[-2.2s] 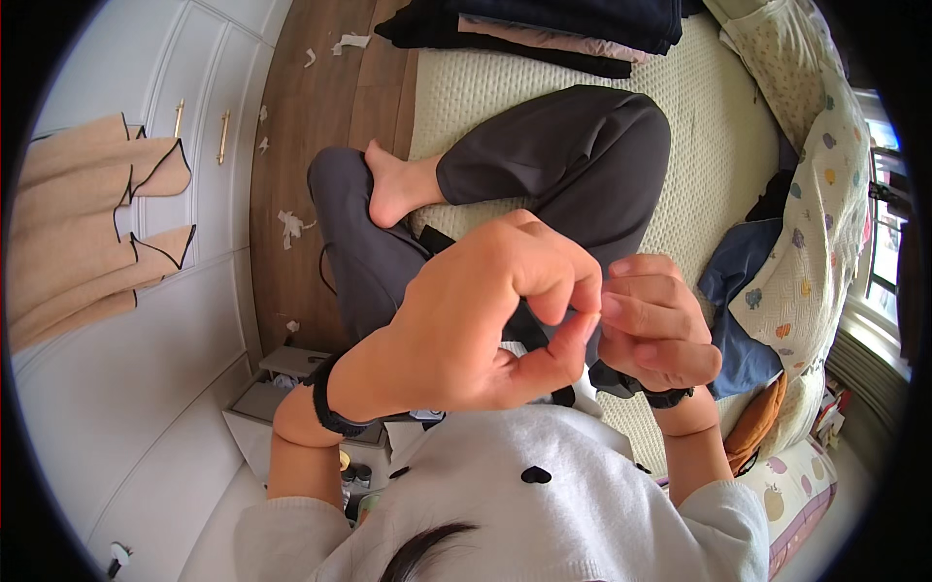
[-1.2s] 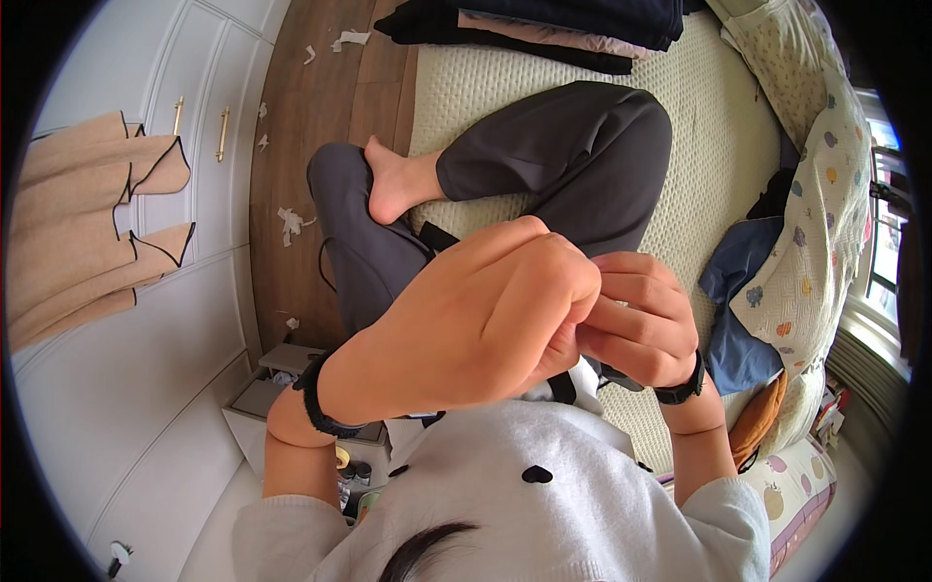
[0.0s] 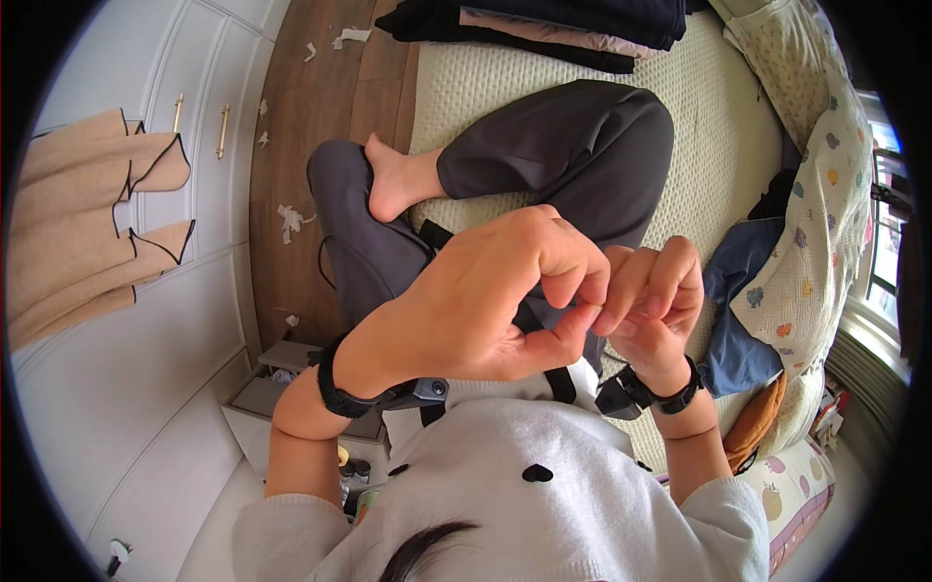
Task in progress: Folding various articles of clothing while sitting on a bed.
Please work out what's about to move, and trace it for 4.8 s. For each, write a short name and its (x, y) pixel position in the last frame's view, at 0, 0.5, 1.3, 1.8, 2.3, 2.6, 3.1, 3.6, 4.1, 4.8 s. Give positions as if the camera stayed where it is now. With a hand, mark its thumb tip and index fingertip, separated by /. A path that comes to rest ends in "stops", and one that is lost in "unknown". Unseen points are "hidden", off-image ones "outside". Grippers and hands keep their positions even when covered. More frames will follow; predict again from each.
left hand: (578, 313)/(566, 289) (577, 290)/(561, 286) (585, 286)/(565, 270) (583, 276)/(571, 275) (577, 258)/(560, 267) (580, 259)/(567, 260) (590, 258)/(608, 238) (596, 251)/(590, 239) (503, 183)/(500, 221) (516, 185)/(510, 226)
right hand: (608, 321)/(655, 306) (605, 301)/(642, 287) (655, 295)/(660, 237) (636, 290)/(658, 237) (606, 287)/(646, 245) (603, 276)/(644, 235) (630, 239)/(616, 257) (619, 247)/(610, 268) (629, 234)/(610, 258) (619, 237)/(602, 261)

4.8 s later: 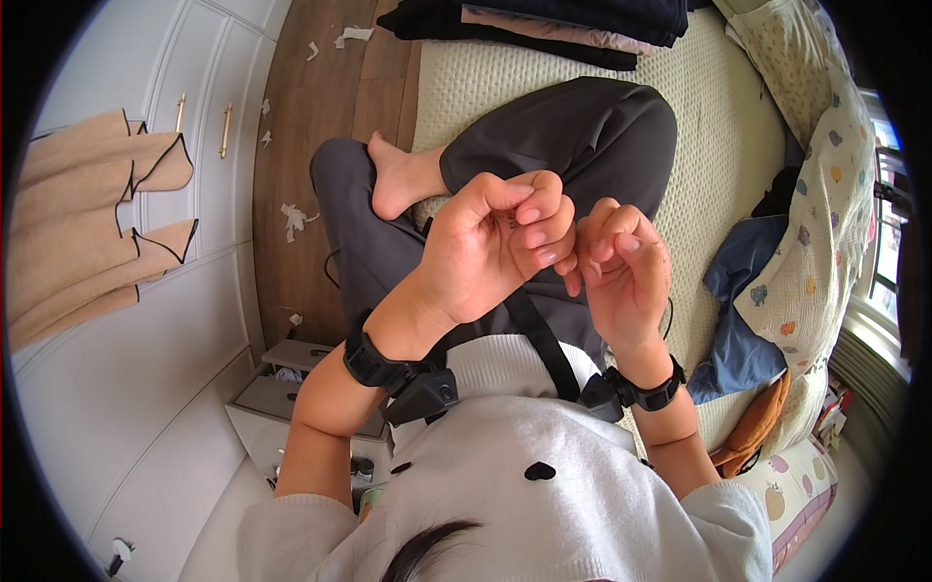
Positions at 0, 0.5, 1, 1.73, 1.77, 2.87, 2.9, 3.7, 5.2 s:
white quilted pillow with colorful fruit print: (814, 237) (814, 237) (814, 237) (814, 237) (814, 237) (814, 237) (814, 237) (814, 237) (742, 236)
blue pillow: (731, 298) (731, 298) (731, 298) (731, 298) (731, 298) (731, 298) (731, 298) (732, 275) (773, 310)
left hand: (519, 180)/(513, 221) (522, 175)/(507, 212) (405, 128)/(411, 151) (402, 109)/(420, 141) (410, 108)/(433, 139) (618, 233)/(643, 189) (617, 236)/(643, 193) unknown
right hand: (623, 232)/(606, 257) (620, 237)/(604, 257) (614, 221)/(605, 239) (615, 207)/(608, 217) (617, 204)/(610, 215) (622, 217)/(641, 173) (622, 223)/(640, 179) (721, 239)/(739, 229) (661, 399)/(645, 391)

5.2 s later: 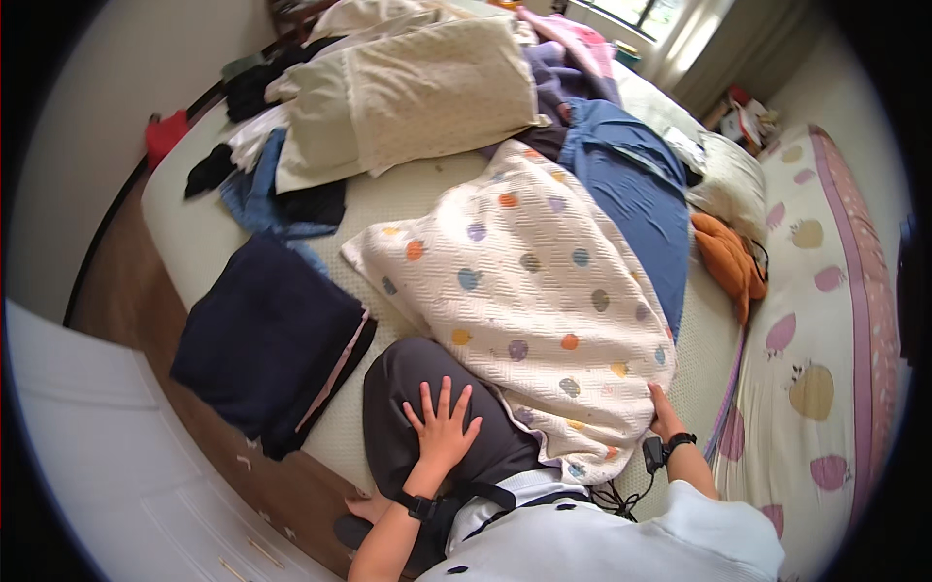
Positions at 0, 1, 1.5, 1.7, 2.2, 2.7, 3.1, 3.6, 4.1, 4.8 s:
white quilted pillow with colorful fruit print: (532, 306) (667, 344) (701, 440) (660, 444) (659, 444) (661, 452) (669, 448) (668, 456) (659, 453) (665, 440)
left hand: (477, 424)/(467, 391) (518, 332)/(535, 324) (661, 383)/(649, 363) (551, 418)/(545, 411) (495, 378)/(499, 382) (475, 374)/(480, 382) (485, 368)/(490, 378) (489, 354)/(486, 353) (482, 353)/(482, 353) (479, 353)/(484, 354)
right hand: (647, 385)/(639, 388) (835, 347)/(836, 330) (684, 569)/(683, 567) (632, 559)/(613, 567) (643, 546)/(639, 545) (620, 553)/(609, 553) (632, 546)/(618, 543) (676, 542)/(678, 538) (660, 551)/(674, 556) (678, 428)/(688, 424)

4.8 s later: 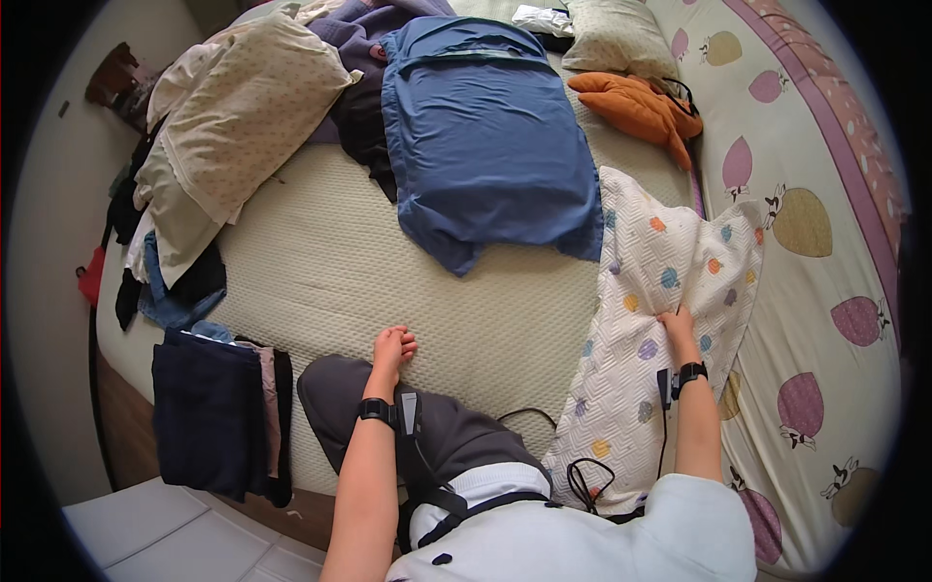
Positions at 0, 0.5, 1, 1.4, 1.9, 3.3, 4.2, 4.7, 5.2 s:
white quilted pillow with colorful fruit print: (658, 327) (638, 304) (525, 84) (486, 105) stops
dark purple garment: (363, 128) (363, 128) (363, 128) (363, 128) (370, 124) (333, 429) (312, 402) (305, 391) (314, 395)
black ribbed garment: hidden hidden hidden hidden hidden hidden (373, 97) (384, 93) (317, 239)
left hand: (397, 330)/(405, 328) (399, 336)/(405, 329) (402, 330)/(409, 326) (372, 345)/(370, 338) (330, 359)/(330, 355) (388, 433)/(350, 410) (331, 363)/(306, 349) (326, 363)/(306, 354) (322, 369)/(298, 354)
right hand: (661, 316)/(673, 305) (703, 306)/(703, 292) (570, 34)/(575, 24) (421, 238)/(405, 210) (390, 196)/(396, 159) (411, 493)/(406, 482) (367, 149)/(364, 129) (406, 110)/(408, 98) (381, 242)/(365, 240)

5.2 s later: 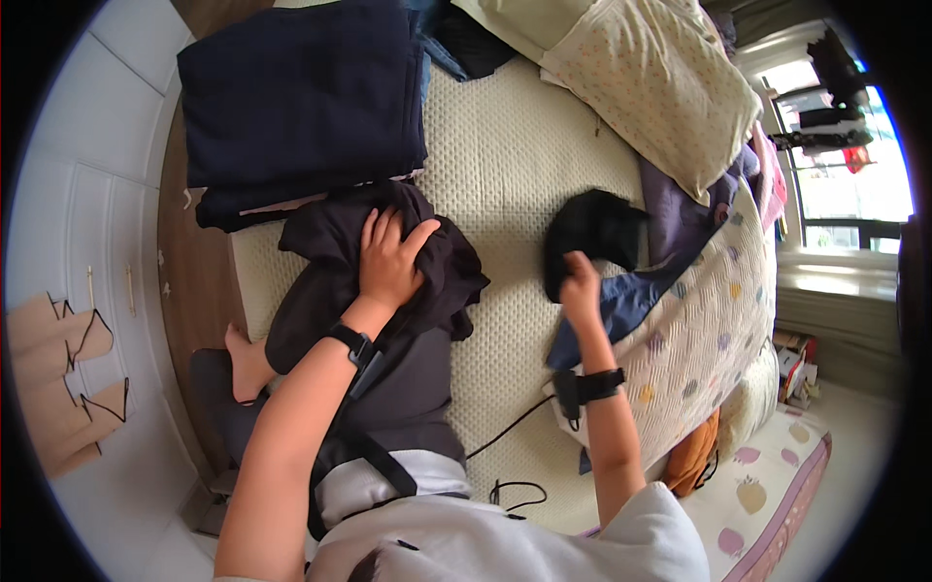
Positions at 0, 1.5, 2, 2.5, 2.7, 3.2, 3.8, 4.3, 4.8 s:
dark purple garment: (393, 259) (297, 303) (338, 299) (253, 411) (237, 379) (224, 454) stops
black ribbed garment: (594, 236) (382, 255) (440, 231) (577, 430) hidden (208, 483) (180, 566) (121, 531) hidden
left hand: (423, 252)/(437, 222) (290, 375)/(317, 349) (302, 350)/(304, 355) (248, 513)/(259, 519) (339, 452)/(331, 398) (264, 408)/(256, 373) (247, 408)/(251, 383) (59, 406)/(60, 381) (91, 428)/(95, 399)
right hand: (564, 271)/(564, 253) (595, 390)/(601, 392) (496, 248)/(503, 233) (719, 340)/(719, 317) (402, 406)/(392, 388) (298, 437)/(268, 388) (330, 417)/(310, 382) (449, 292)/(434, 265) (703, 317)/(704, 253)

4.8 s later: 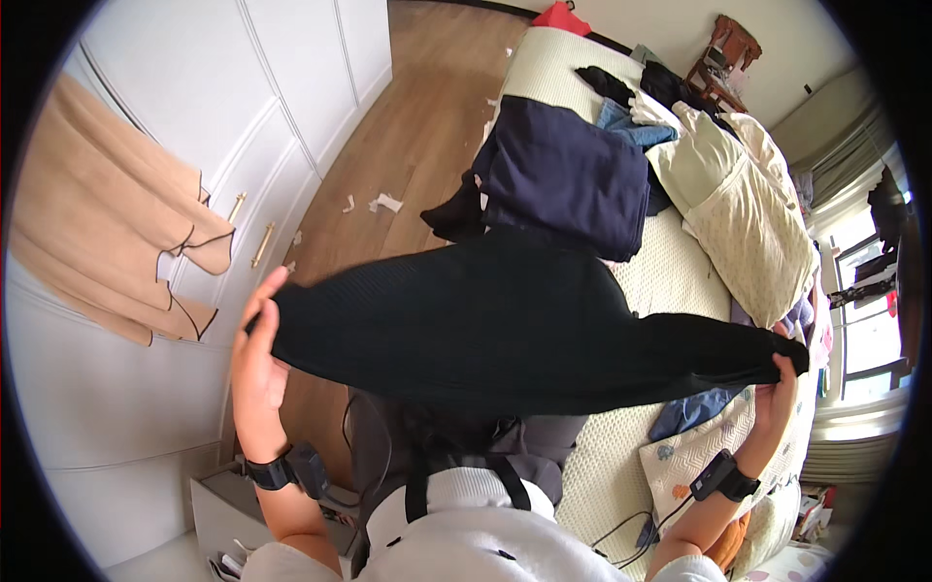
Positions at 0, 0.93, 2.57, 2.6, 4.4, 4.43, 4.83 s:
black ribbed garment: (502, 332) (577, 296) (569, 319) (558, 326) (518, 374) (516, 379) (474, 371)
left hand: (258, 298)/(276, 280) (347, 384)/(361, 322) (527, 348)/(550, 309) (514, 345)/(543, 308) (517, 457)/(528, 434) (503, 449)/(517, 421) (446, 400)/(449, 384)
right hand: (776, 358)/(777, 327) (780, 409)/(788, 387) (571, 347)/(568, 332) (560, 355)/(555, 341) (558, 428)/(534, 409) (556, 423)/(534, 407) (526, 398)/(522, 364)

